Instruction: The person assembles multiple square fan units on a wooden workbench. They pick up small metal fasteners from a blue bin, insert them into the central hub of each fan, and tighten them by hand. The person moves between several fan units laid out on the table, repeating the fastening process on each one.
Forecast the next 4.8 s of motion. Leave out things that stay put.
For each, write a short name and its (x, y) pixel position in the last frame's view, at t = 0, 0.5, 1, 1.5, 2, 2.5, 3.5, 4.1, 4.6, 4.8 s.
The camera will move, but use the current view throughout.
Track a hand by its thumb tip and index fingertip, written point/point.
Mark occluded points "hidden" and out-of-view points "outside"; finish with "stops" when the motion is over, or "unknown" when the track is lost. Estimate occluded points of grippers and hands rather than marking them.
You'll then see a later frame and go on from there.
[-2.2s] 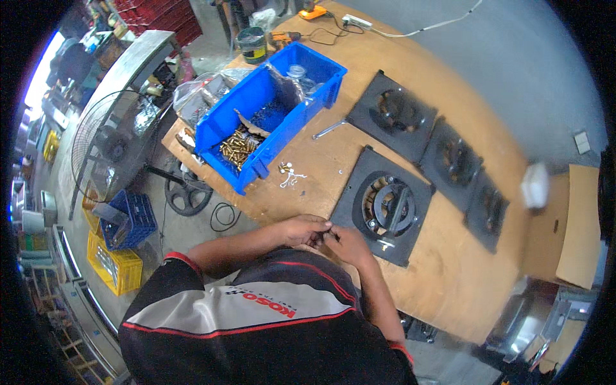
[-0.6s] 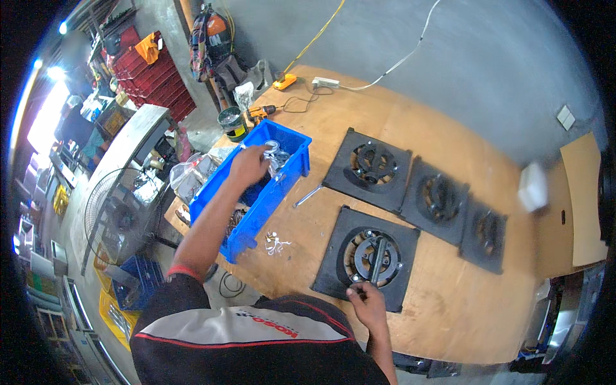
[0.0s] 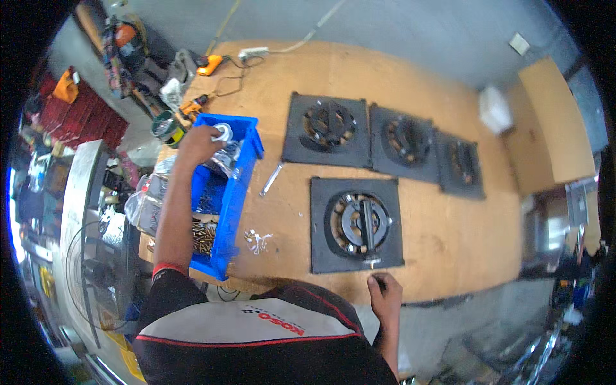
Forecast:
roll of white thread tape: (222, 132) (346, 290) (369, 272) (378, 273) (371, 274) (375, 270) (380, 259) (383, 259) (380, 261) (374, 264)
left hand: (226, 145)/(221, 136) (341, 293)/(345, 287) (363, 269)/(360, 271) (366, 269)/(369, 269) (367, 280)/(366, 274) (369, 268)/(366, 269) (367, 262)/(364, 265) (363, 258)/(365, 261) stops
right hand: (370, 279)/(374, 276) (350, 295)/(352, 277) (374, 280)/(377, 266) (381, 279)/(387, 267) (370, 283)/(376, 271) (372, 277)/(380, 268) (375, 262)/(383, 257) stops

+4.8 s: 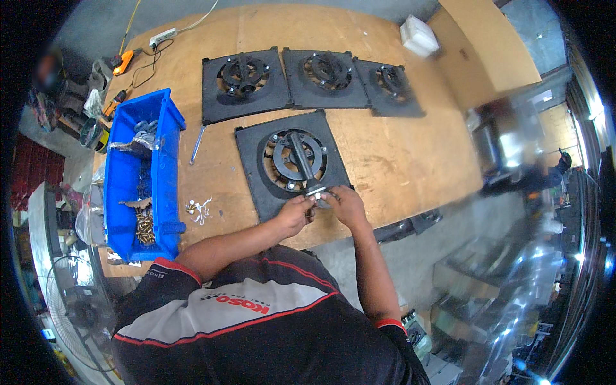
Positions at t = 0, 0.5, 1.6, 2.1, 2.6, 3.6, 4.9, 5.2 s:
roll of white thread tape: (323, 200) (333, 199) (332, 194) (324, 199) (323, 195) (310, 202) (320, 196) (335, 196)
left hand: (313, 198)/(315, 199) (313, 199)/(315, 199) (313, 197)/(311, 201) (312, 199)/(314, 198) (315, 198)/(311, 202) (311, 209)/(306, 211) (342, 190)/(318, 193) (350, 186)/(318, 193)
right hand: (323, 197)/(330, 192) (331, 197)/(337, 192) (327, 194)/(334, 188) (318, 197)/(324, 195) (320, 194)/(327, 190) (316, 194)/(313, 200) (314, 203)/(318, 198) (323, 201)/(335, 192)

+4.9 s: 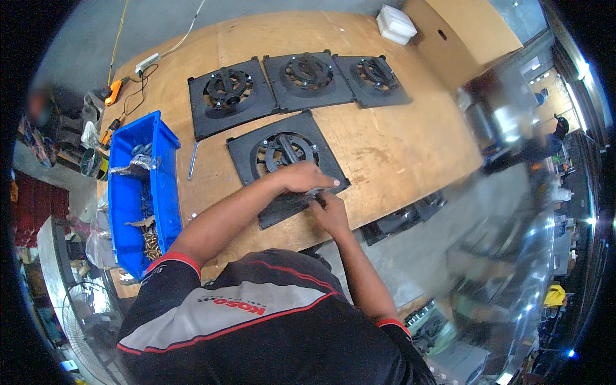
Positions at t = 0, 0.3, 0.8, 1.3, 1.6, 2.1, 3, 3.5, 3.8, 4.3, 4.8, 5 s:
roll of white thread tape: (316, 193) (330, 191) (336, 174) (336, 178) (335, 184) (320, 189) (306, 203) (303, 203) (301, 202) (297, 202) (310, 190) (320, 186)
left hand: (336, 184)/(314, 191) (343, 179)/(314, 191) (345, 184)/(322, 186) (330, 185)/(326, 179) (332, 183)/(321, 181) (333, 177)/(317, 177) (305, 198)/(310, 182) (317, 195)/(318, 181) (313, 196)/(318, 182) (297, 223)/(291, 198) (301, 204)/(303, 187) (310, 196)/(312, 182)
right hand: (312, 202)/(315, 196) (319, 198)/(330, 188) (324, 186)/(325, 188) (340, 178)/(334, 182) (334, 185)/(334, 189) (326, 193)/(329, 184) (311, 201)/(314, 197) (313, 198)/(314, 195) (299, 200)/(299, 198) (296, 201)/(294, 196) (307, 198)/(304, 201) (328, 193)/(335, 177)

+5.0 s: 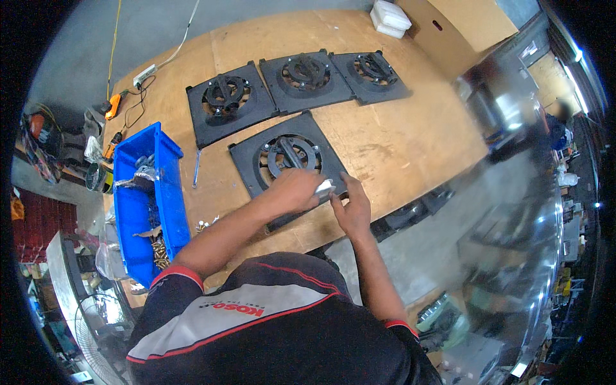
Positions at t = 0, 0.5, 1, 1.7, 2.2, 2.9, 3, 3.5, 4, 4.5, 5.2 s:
roll of white thread tape: (324, 187) (331, 184) (325, 195) (304, 215) (295, 214) (291, 216) (292, 212) (236, 245) (234, 230) stops
left hand: (315, 197)/(316, 183) (320, 190)/(330, 173) (313, 199)/(321, 192) (314, 199)/(318, 193) (311, 197)/(314, 193) (311, 195)/(312, 191) (309, 194)/(311, 190) (313, 188)/(314, 187) (305, 194)/(310, 192) (305, 193)/(312, 193) (303, 196)/(315, 193)
right hand: (333, 193)/(339, 176) (338, 188)/(338, 173) (324, 196)/(329, 187) (310, 209)/(314, 206) (303, 211)/(306, 208) (297, 215)/(300, 209) (296, 214)/(298, 210) (243, 239)/(240, 230) (229, 222)/(226, 203) (291, 237)/(290, 224) (314, 207)/(314, 196)

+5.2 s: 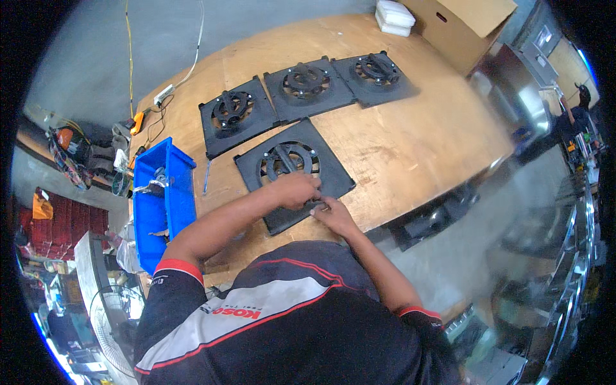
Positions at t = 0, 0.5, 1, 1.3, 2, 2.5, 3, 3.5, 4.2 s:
threaded metal fitting with silver disc: hidden (307, 195) (309, 197) (311, 196) (311, 199) (314, 199) (325, 195) (324, 196) (315, 200)
left hand: (302, 202)/(315, 199) (306, 201)/(314, 179) (305, 214)/(301, 211) (307, 212)/(303, 202) (308, 204)/(303, 191) (310, 203)/(306, 192) (295, 204)/(289, 189) (221, 236)/(214, 231) (281, 194)/(277, 185)
right hand: (314, 212)/(316, 202) (305, 206)/(310, 206) (304, 204)/(304, 212) (310, 198)/(309, 206) (313, 200)/(316, 203) (317, 198)/(317, 204) (321, 210)/(320, 213) (321, 198)/(320, 205) (319, 204)/(326, 201)

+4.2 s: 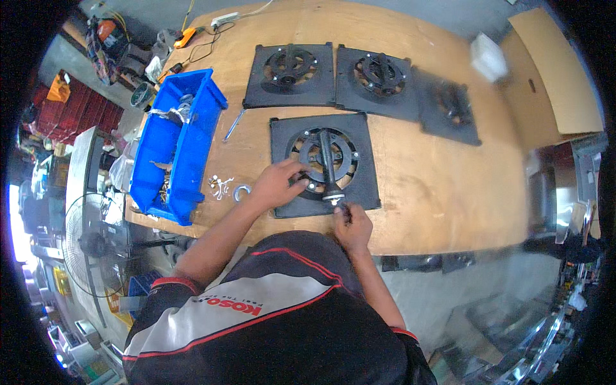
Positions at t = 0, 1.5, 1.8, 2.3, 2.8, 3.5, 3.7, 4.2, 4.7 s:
left hand: (304, 182)/(304, 170) (351, 163)/(349, 156) (350, 162)/(350, 155) (350, 160)/(348, 156) (350, 161)/(350, 154) (348, 155)/(347, 150) (347, 155)/(346, 150) (349, 156)/(348, 151) (258, 156)/(259, 154)
right hand: (337, 208)/(344, 206) (318, 212)/(313, 215) (326, 208)/(337, 207) (331, 201)/(331, 205) (333, 199)/(324, 207) (315, 195)/(332, 201) (314, 195)/(332, 200) (315, 195)/(336, 200) (313, 163)/(328, 153)

